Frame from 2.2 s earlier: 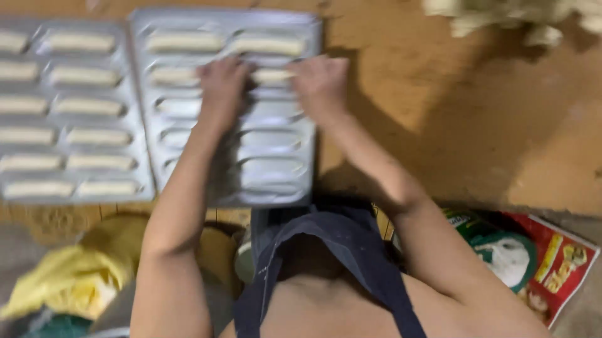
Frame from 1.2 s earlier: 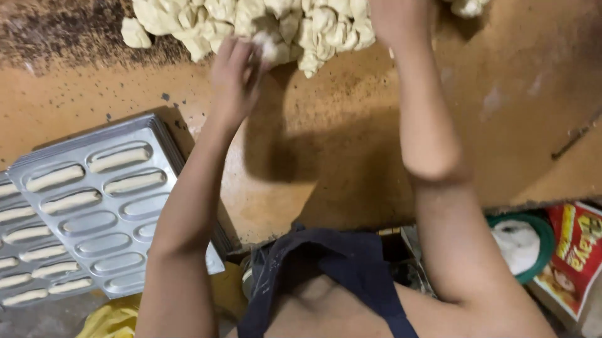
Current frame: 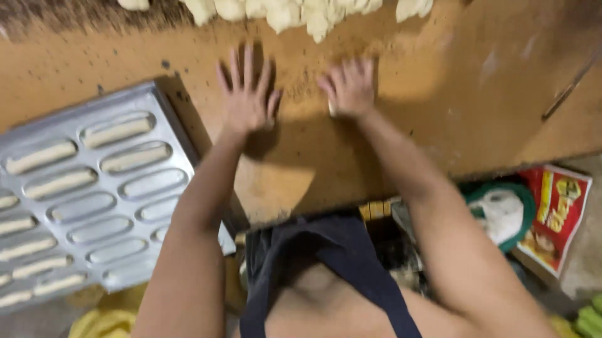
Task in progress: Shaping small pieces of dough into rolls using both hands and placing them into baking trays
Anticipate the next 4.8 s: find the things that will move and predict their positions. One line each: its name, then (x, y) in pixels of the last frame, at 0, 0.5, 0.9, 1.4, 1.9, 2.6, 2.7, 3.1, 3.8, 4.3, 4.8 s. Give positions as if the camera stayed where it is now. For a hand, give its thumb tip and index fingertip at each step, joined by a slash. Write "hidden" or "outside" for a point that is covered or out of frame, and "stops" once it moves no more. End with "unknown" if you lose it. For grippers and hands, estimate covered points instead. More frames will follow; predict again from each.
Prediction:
small dough roll: (258, 122) (248, 125) (249, 107) (248, 84) (185, 156) (87, 200) (84, 200) (75, 197) stops
small dough roll: (339, 108) (338, 116) (339, 93) (337, 68) (245, 124) (134, 191) (128, 188) (144, 172) stops
small dough roll: hidden hidden hidden hidden hidden hidden hidden hidden (365, 26) (346, 115) (346, 104)
left hand: (283, 87)/(270, 51) (280, 118)/(272, 89) (291, 101)/(270, 61) (278, 38)/(241, 8) (186, 167)/(178, 155) (55, 216)/(53, 204) (58, 215)/(48, 200) (127, 180)/(114, 175) outside (263, 123)/(250, 103) (266, 131)/(255, 112)
right hand: (320, 80)/(329, 71) (320, 109)/(321, 82) (312, 79)/(333, 47) (305, 26)/outside (256, 130)/(254, 122) (111, 195)/(97, 187) (126, 188)/(109, 183) (176, 158)/(176, 147) (364, 34)/(369, 8) (333, 104)/(338, 94) (325, 120)/(333, 95)

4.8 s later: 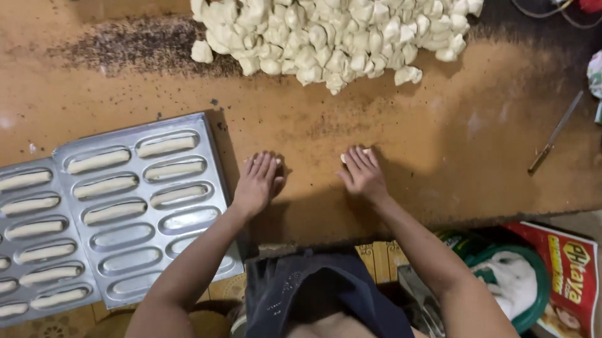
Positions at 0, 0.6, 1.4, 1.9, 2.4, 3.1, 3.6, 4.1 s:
small dough roll: (263, 167) (266, 181) (279, 158) (269, 158) (122, 238) stops
small dough roll: (355, 156) (356, 177) (349, 158) (344, 155) (180, 221) (188, 217) stops
left hand: (285, 175)/(277, 158) (291, 183)/(282, 158) (303, 155)/(293, 130) (289, 164)/(276, 137) (125, 251)/(112, 227) (177, 236)/(172, 218) (182, 192)/(169, 178) (271, 62)/(276, 54)
right hand: (336, 169)/(344, 149) (340, 181)/(344, 161) (333, 154)/(336, 132) (331, 159)/(335, 142) (176, 228)/(168, 217) (209, 216)/(197, 211) (276, 158)/(279, 160) unknown

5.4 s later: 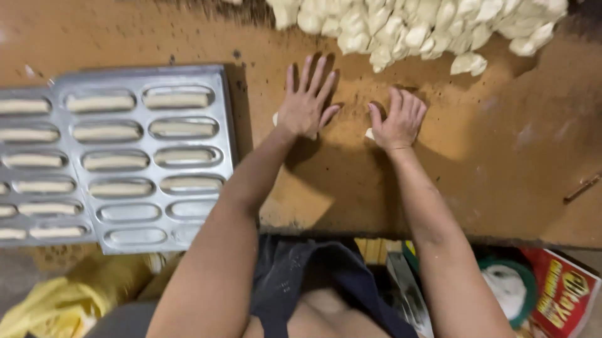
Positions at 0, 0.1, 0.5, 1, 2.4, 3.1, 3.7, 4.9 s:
small dough roll: (294, 126) (290, 122) (296, 127) (298, 133) (132, 210) stops
small dough roll: (378, 134) (376, 132) (384, 133) (378, 146) (179, 212) (201, 202) stops
small dough roll: hidden hidden hidden hidden hidden hidden (358, 76) (385, 139)
left hand: (341, 106)/(333, 69) (335, 123)/(320, 85) (331, 122)/(331, 89) (330, 135)/(329, 107) (111, 215)/(103, 205) (191, 190)/(178, 175) outside (314, 128)/(308, 105)
right hand: (367, 105)/(389, 92) (368, 120)/(393, 98) (359, 106)/(388, 78) (355, 138)/(365, 115) (159, 211)/(150, 207) (299, 133)/(299, 131) (352, 87)/(363, 53) (377, 122)/(385, 116)

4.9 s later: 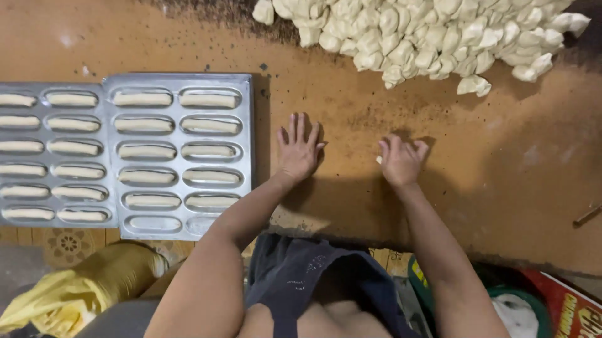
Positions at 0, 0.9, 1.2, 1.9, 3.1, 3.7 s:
small dough roll: (298, 161) (314, 139) (301, 158) (308, 154) (149, 226) (151, 229)
small dough roll: (388, 160) (388, 159) (387, 174) (392, 159) (201, 240) (204, 249)
left hand: (322, 146)/(317, 126) (356, 123)/(347, 91) (324, 171)/(328, 151) (341, 142)/(334, 114) (122, 233)/(125, 234) (194, 225)/(193, 225)
right hand: (380, 145)/(388, 140) (376, 127)/(397, 111) (362, 182)/(368, 163) (369, 142)/(387, 116) (151, 235)/(150, 234) (233, 238)/(235, 230)

